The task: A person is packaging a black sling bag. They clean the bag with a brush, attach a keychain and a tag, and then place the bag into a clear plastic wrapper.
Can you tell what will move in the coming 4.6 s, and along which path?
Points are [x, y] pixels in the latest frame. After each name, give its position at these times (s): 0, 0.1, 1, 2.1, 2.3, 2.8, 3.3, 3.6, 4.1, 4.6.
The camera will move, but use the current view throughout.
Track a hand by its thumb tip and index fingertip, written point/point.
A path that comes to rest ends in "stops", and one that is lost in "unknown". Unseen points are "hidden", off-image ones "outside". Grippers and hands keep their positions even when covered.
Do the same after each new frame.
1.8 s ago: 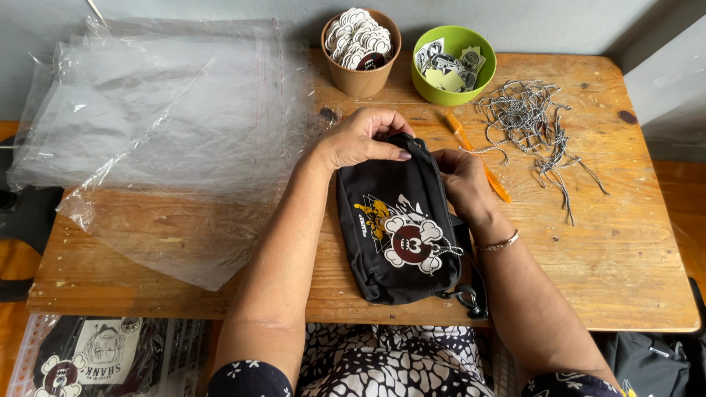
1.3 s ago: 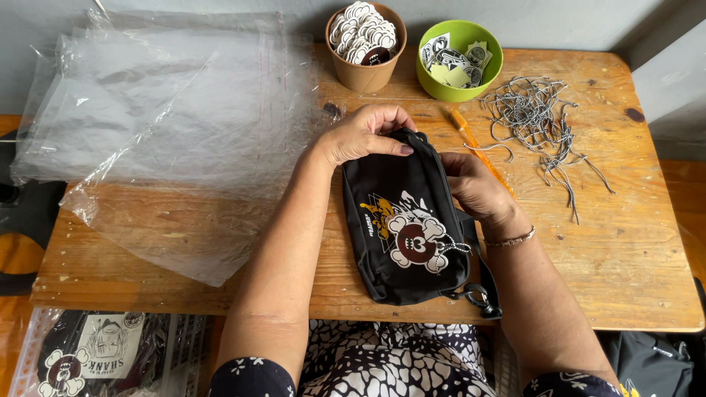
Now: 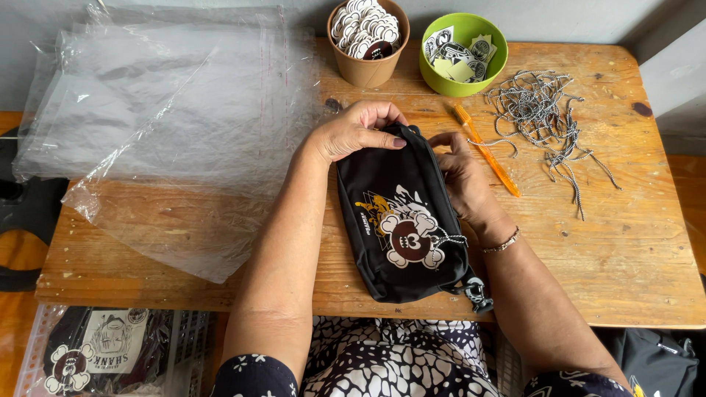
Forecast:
black sling bag with skull tag: [398, 216] [401, 217] [406, 217] [395, 204] [395, 203] [393, 202] [400, 203] [408, 211] [409, 212] [411, 219]
left hand: [407, 147]/[411, 127] [409, 146]/[412, 126] [412, 151]/[413, 135] [425, 166]/[415, 133] [411, 170]/[406, 129] [403, 140]/[407, 123] [379, 164]/[376, 140] [373, 189]/[372, 150] [370, 197]/[367, 153] [381, 197]/[368, 145]
right hand: [416, 176]/[422, 160] [418, 179]/[423, 161] [431, 186]/[427, 170] [415, 167]/[425, 127] [407, 173]/[416, 141] [416, 164]/[415, 140] [429, 165]/[427, 146] [421, 176]/[417, 150] [409, 185]/[414, 147] [415, 182]/[417, 149]

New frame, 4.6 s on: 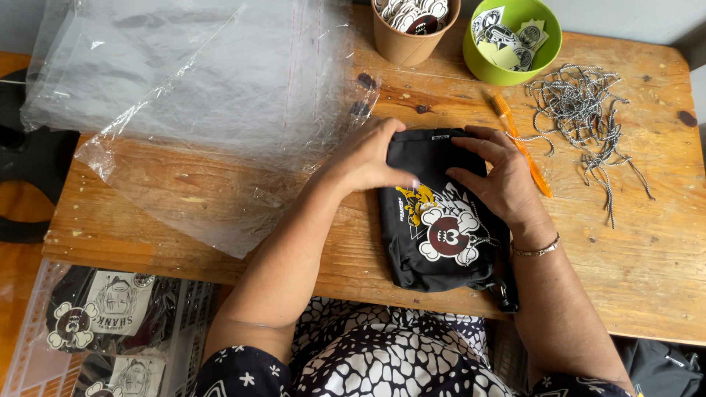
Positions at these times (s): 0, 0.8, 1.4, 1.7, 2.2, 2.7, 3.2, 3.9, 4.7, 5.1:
black rectangular sticker with white lettering: hidden hidden hidden hidden hidden [509, 11] [488, 88] [458, 135] [432, 168] [439, 199]
left hand: [413, 184]/[402, 128] [455, 103]/[447, 92] [469, 90]/[459, 84] [452, 95]/[446, 87] [431, 98]/[425, 94] [438, 101]/[431, 95] [452, 84]/[449, 81] [443, 120]/[438, 112] [424, 137]/[427, 129] [454, 161]/[461, 151]
right hand: [448, 172]/[454, 137] [532, 60]/[530, 60] [506, 46]/[503, 30] [512, 30]/[510, 31] [505, 28]/[507, 22] outside [516, 37]/[520, 36] [470, 165]/[468, 160] [451, 206]/[444, 196] [444, 182]/[446, 170]

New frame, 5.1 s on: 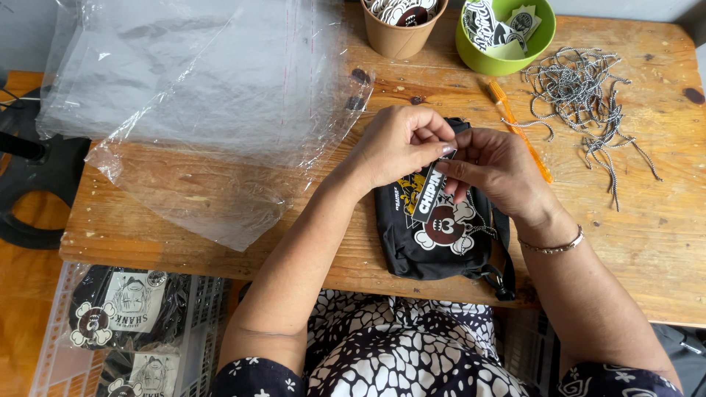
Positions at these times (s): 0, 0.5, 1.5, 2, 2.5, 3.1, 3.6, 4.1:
black sling bag with skull tag: [434, 198] [434, 198] [434, 198] [434, 198] [434, 198] [436, 200] [448, 203] [450, 204]
black rectangular sticker with white lettering: [434, 187] [436, 169] [404, 170] [396, 179] [394, 180] [392, 182] [407, 181] [407, 181]
left hand: [445, 147]/[452, 137] [412, 168]/[422, 152] [396, 132]/[393, 120] [393, 160]/[390, 125] [391, 157]/[392, 126] [398, 159]/[394, 128] [359, 100]/[354, 89] [326, 113]/[315, 116]
right hand: [437, 170]/[439, 158] [454, 179]/[463, 150] [417, 195]/[417, 174] [401, 209]/[404, 180] [402, 208]/[403, 178] [438, 153]/[431, 125] [462, 155]/[463, 126] [431, 163]/[425, 134]

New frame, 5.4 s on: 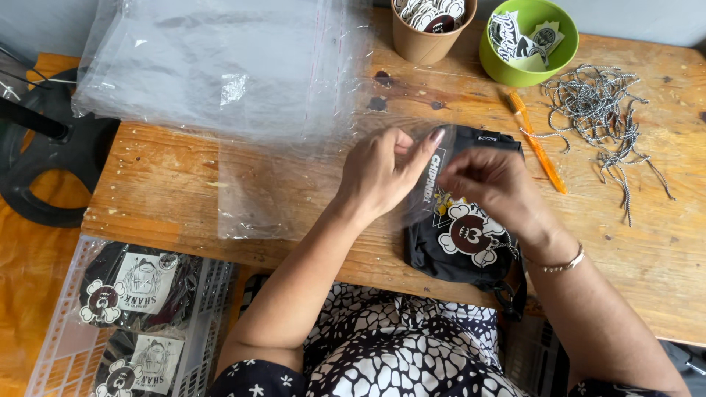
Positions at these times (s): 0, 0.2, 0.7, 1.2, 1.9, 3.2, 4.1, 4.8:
black sling bag with skull tag: [466, 207] [466, 207] [466, 207] [459, 207] [457, 199] [466, 191] [460, 187] [466, 186]
clear plastic wrapper: [325, 185] [317, 187] [315, 178] [304, 178] [302, 181] [309, 173] stops
left hand: [440, 141]/[413, 153] [429, 169]/[418, 172] [402, 161]/[414, 148] [397, 182]/[405, 185] [410, 182]/[403, 173] [430, 168]/[420, 159] [511, 163]/[499, 175] [518, 165]/[504, 177]
right hand: [437, 185]/[440, 178] [415, 220]/[413, 214] [480, 179]/[490, 178] [481, 203]/[514, 198] [488, 206]/[508, 190] [533, 203]/[527, 202] [509, 178]/[514, 169] [520, 161]/[522, 152]

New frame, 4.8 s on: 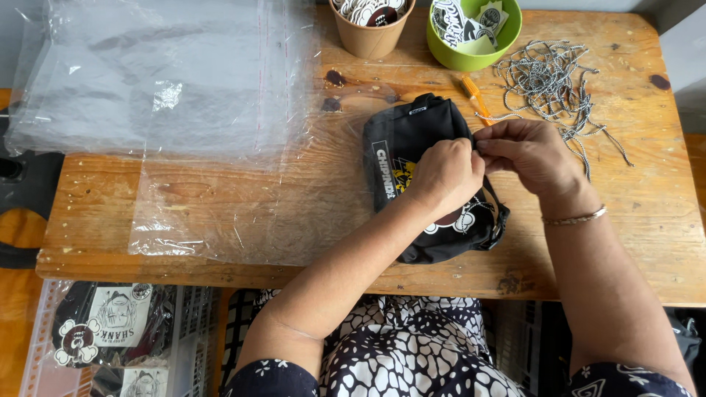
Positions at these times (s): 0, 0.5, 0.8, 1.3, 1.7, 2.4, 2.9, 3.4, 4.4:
black sling bag with skull tag: [428, 179] [441, 178] [441, 178] [441, 178] [443, 179] [445, 180] [456, 182] [452, 189] [453, 199]
left hand: [474, 152]/[464, 165] [487, 156]/[471, 171] [487, 159]/[470, 173] [477, 165]/[477, 149] [478, 172]/[483, 146] [487, 169]/[502, 139] [447, 112]/[438, 102] [442, 115]/[428, 99] [460, 128]/[448, 123]
right hand: [479, 147]/[479, 138] [492, 164]/[484, 163] [486, 155]/[492, 159] [493, 178]/[479, 159] [481, 171]/[481, 151] [479, 154]/[483, 153] [471, 171]/[487, 148] [456, 176]/[472, 150] [443, 170]/[460, 138]

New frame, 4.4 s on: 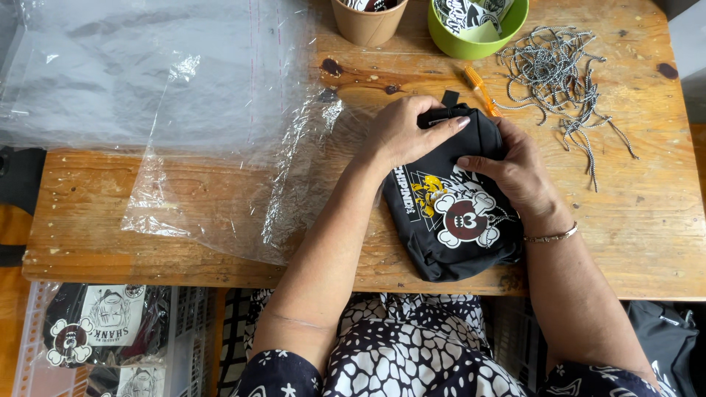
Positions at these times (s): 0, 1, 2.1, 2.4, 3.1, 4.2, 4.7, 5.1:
black sling bag with skull tag: [455, 194] [455, 193] [500, 183] [483, 209] [463, 208] [508, 172] [477, 180] [461, 171]
clear plastic wrapper: [260, 172] [260, 172] [264, 172] [263, 172] [263, 172] [290, 157] [283, 160] [290, 169]
left hand: [463, 121]/[450, 114] [454, 109]/[439, 90] [392, 70]/[389, 60] [368, 65]/[392, 58] [420, 65]/[424, 75] [391, 137]/[387, 121] [374, 129]/[387, 126] [405, 139]/[401, 123]
right hand: [445, 164]/[462, 130] [442, 161]/[449, 142] [520, 138]/[512, 120] [495, 159]/[485, 144] [463, 169]/[469, 158] [523, 126]/[523, 121] [479, 135]/[479, 117] [456, 132]/[469, 124]

